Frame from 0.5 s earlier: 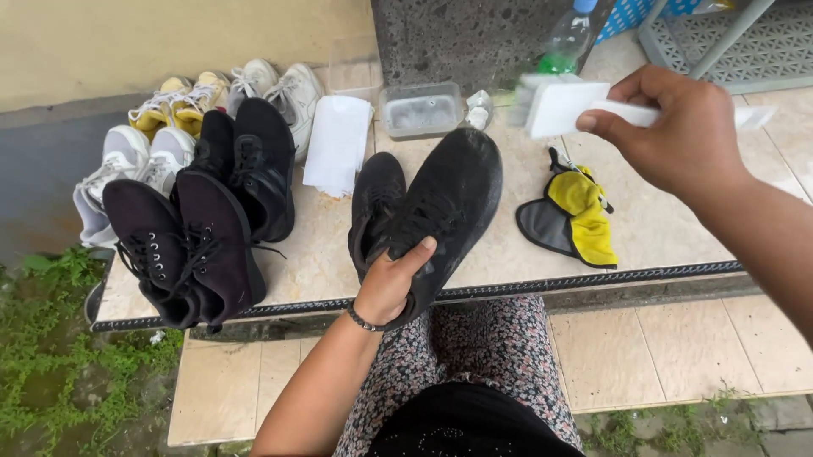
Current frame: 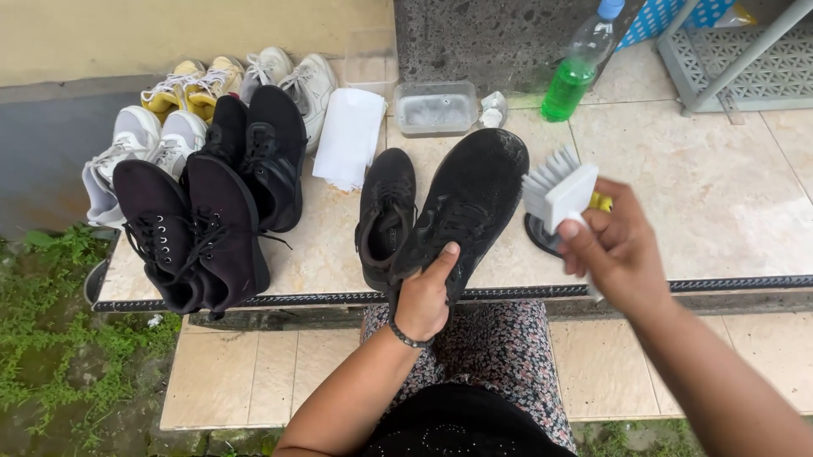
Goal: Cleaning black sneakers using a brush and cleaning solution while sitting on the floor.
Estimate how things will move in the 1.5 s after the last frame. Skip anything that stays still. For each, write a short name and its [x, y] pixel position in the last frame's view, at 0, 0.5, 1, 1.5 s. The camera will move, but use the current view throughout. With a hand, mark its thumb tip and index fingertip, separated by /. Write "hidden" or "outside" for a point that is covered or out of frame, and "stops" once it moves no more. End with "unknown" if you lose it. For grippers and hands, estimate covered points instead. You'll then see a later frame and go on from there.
black sneaker: [460, 213] [433, 223] [433, 223] [418, 215]
white scrub brush: [563, 193] [518, 218] [486, 226] [504, 226]
left hand: [453, 271]/[456, 244] [436, 247]/[433, 230] [449, 255]/[442, 232] [426, 247]/[425, 224]
right hand: [566, 228]/[582, 187] [531, 243]/[539, 215] [492, 249]/[501, 220] [513, 244]/[521, 221]

